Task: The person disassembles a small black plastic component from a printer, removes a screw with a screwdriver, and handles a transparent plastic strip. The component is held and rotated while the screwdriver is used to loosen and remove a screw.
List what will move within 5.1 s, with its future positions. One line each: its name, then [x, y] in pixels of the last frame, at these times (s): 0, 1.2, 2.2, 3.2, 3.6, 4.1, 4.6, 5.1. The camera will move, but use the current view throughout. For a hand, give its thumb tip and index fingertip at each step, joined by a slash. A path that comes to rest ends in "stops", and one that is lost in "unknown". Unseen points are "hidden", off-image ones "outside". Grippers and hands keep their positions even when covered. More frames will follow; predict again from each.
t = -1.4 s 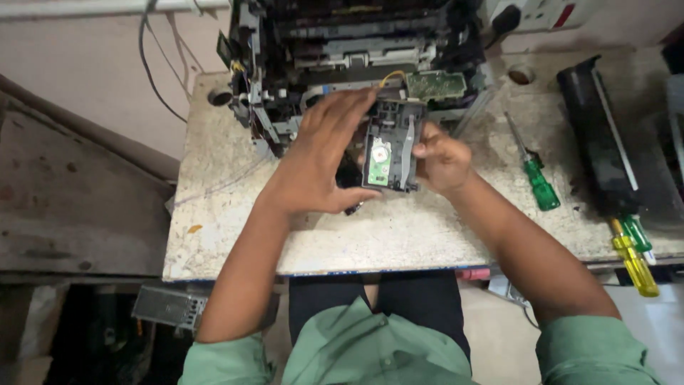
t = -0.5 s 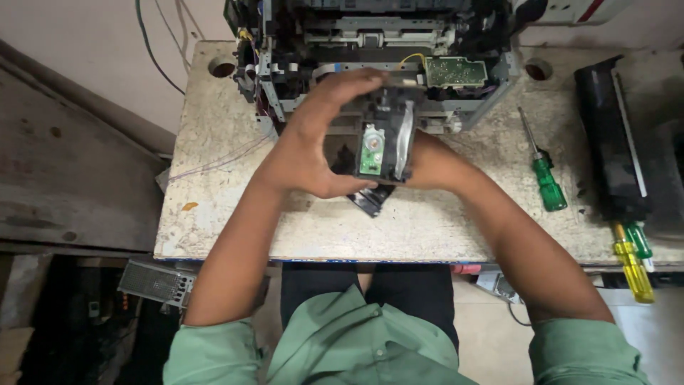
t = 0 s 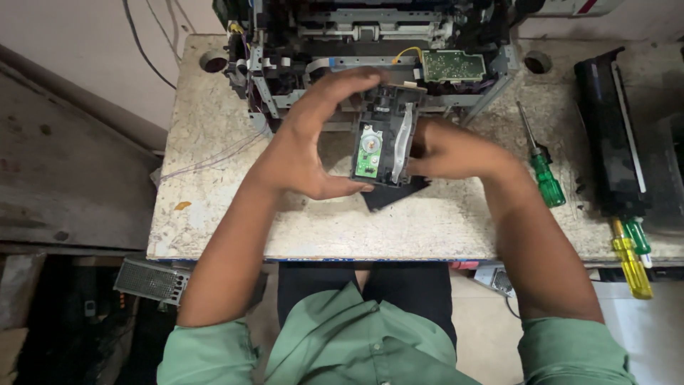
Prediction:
black laser scanner unit with green circuit board: [387, 136] [391, 147] [396, 175] [388, 177] stops
flat black plastic cover: [395, 192] [439, 136] [520, 115] [525, 124] stops
left hand: [369, 186]/[371, 84] [379, 196]/[395, 91] [365, 216]/[414, 133] [358, 205]/[398, 123] [361, 206]/[401, 124] [363, 208]/[404, 127] [366, 210]/[410, 126] [365, 214]/[407, 127]
right hand: [404, 173]/[389, 152] [461, 129]/[445, 106] [535, 98]/[541, 84] [404, 164]/[388, 158] [411, 172]/[392, 168] [410, 176]/[392, 169] [415, 179]/[405, 179] [410, 180]/[402, 181]

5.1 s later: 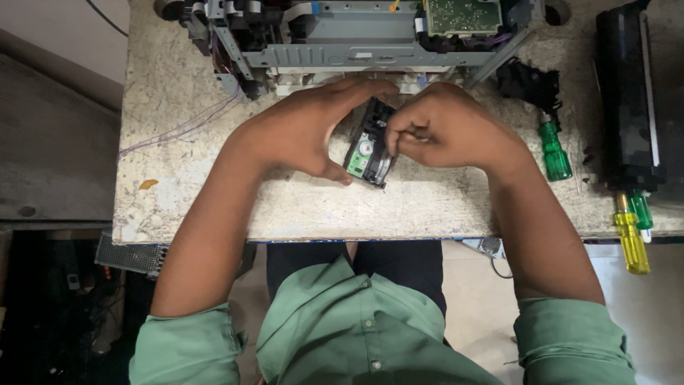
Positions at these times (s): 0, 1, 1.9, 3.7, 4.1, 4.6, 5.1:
black laser scanner unit with green circuit board: [371, 148] [374, 160] [362, 161] [374, 159] stops
left hand: [345, 186]/[392, 86] [342, 193]/[388, 98] [291, 295]/[221, 261] [428, 355]/[462, 170] [344, 202]/[353, 107] [333, 196]/[376, 114] [342, 199]/[395, 117]
right hand: [396, 148]/[386, 149] [398, 162]/[390, 152] [375, 157]/[364, 143] [393, 144]/[382, 119] [399, 168]/[395, 130] [402, 168]/[405, 131] [405, 170]/[412, 124]

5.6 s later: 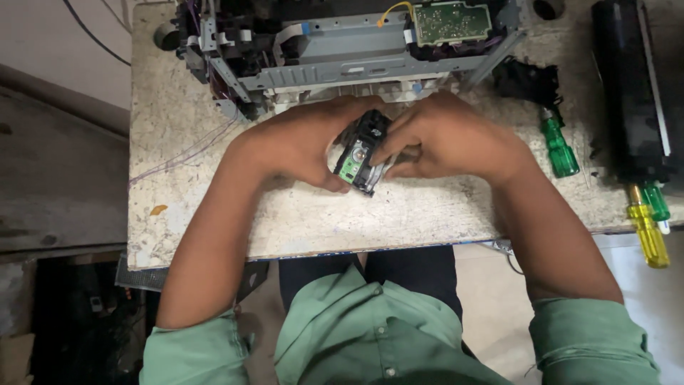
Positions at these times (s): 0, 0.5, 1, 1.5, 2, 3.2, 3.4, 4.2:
black laser scanner unit with green circuit board: [362, 153] [356, 157] [357, 162] [365, 162] [363, 156] [346, 148] [338, 148] [341, 151]
left hand: [341, 192]/[380, 102] [341, 192]/[374, 111] [329, 193]/[374, 111] [336, 210]/[370, 120] [342, 187]/[352, 143] [331, 176]/[369, 117] [331, 180]/[366, 125] [331, 187]/[354, 137]
right hand: [392, 182]/[376, 163] [384, 182]/[372, 171] [386, 173]/[373, 156] [385, 162]/[383, 151] [381, 143]/[389, 132] [357, 168]/[362, 152] [352, 169]/[358, 149] [349, 172]/[352, 156]

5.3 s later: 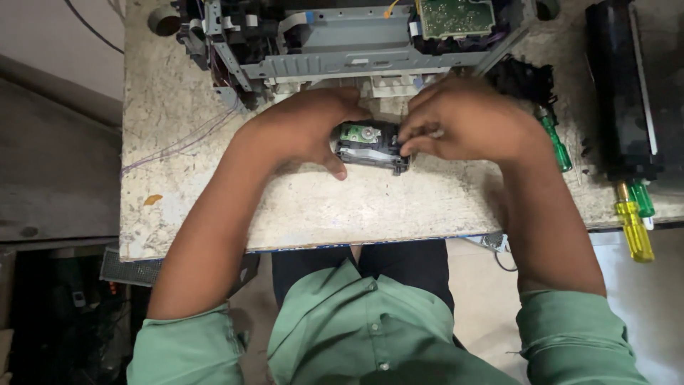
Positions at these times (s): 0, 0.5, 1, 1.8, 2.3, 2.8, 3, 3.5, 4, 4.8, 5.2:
black laser scanner unit with green circuit board: [371, 147] [365, 140] [366, 135] [369, 138] [379, 137] [394, 138] [394, 136] [396, 134] [390, 129] [394, 122] [418, 98]
left hand: [335, 178]/[368, 123] [340, 179]/[370, 125] [365, 166]/[370, 126] [366, 163]/[376, 119] [362, 165]/[380, 111] [373, 154]/[398, 106] [372, 151]/[399, 104] [378, 154]/[398, 101] [372, 156]/[387, 102] [371, 149]/[393, 95] [355, 130]/[376, 67]
right hand: [404, 152]/[405, 139] [389, 169]/[391, 151] [388, 158]/[390, 140] [387, 136]/[384, 125] [397, 123]/[402, 95] [404, 124]/[405, 97] [403, 120]/[406, 96] [403, 121]/[409, 91] [400, 145]/[397, 92] [416, 136]/[415, 87] [453, 101]/[472, 70]

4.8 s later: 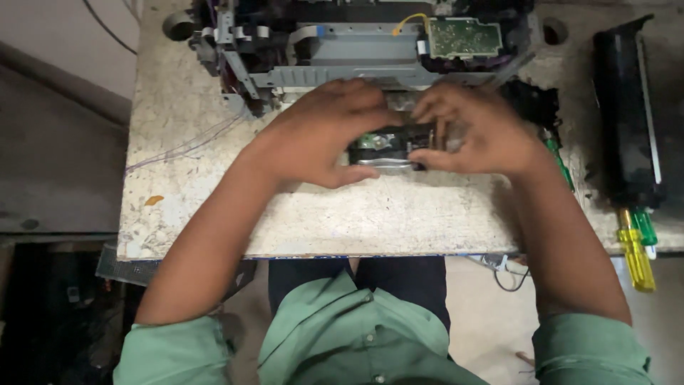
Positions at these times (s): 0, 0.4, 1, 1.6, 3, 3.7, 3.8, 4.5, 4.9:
black laser scanner unit with green circuit board: [393, 147] [419, 126] [424, 115] [420, 112] [397, 128] [398, 120] [399, 120] [411, 130] [410, 131]
left hand: [369, 173]/[394, 121] [353, 154]/[377, 93] [378, 156]/[390, 73] [386, 141]/[380, 72] [429, 147]/[438, 76] [430, 147]/[435, 62] [427, 153]/[435, 68] [371, 100]/[418, 41] [361, 100]/[413, 37]
right hand: [416, 161]/[417, 112] [455, 129]/[475, 100] [464, 109]/[501, 106] [454, 100]/[465, 79] [409, 143]/[418, 124] [405, 133]/[412, 114] [404, 135]/[412, 116] [424, 162]/[417, 117] [404, 167]/[426, 129]

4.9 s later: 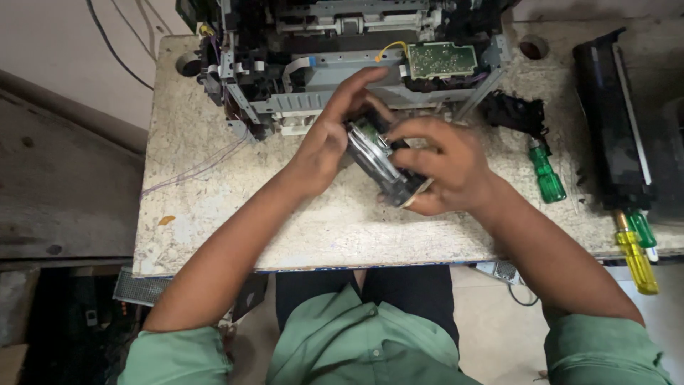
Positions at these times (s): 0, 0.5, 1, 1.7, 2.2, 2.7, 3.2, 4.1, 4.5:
black laser scanner unit with green circuit board: [385, 156] [398, 130] [404, 132] [406, 135] [391, 152] [391, 153] [394, 154] [383, 163] [366, 164]
long green-handled screwdriver: [640, 225] [640, 225] [640, 225] [640, 225] [640, 225] [640, 225] [635, 235] outside [464, 134]
left hand: [330, 134]/[383, 73] [355, 147]/[383, 80] [361, 141]/[389, 85] [362, 145]/[392, 93] [382, 158]/[387, 129] [375, 159]/[379, 126] [379, 162]/[382, 133] [370, 166]/[375, 140] [356, 165]/[363, 143]
right hand: [385, 189]/[402, 153] [453, 101]/[411, 107] [472, 89]/[411, 116] [476, 101]/[418, 121] [425, 130]/[414, 127] [488, 128]/[504, 136] [617, 254]/[656, 247] outside [489, 127]/[526, 89]

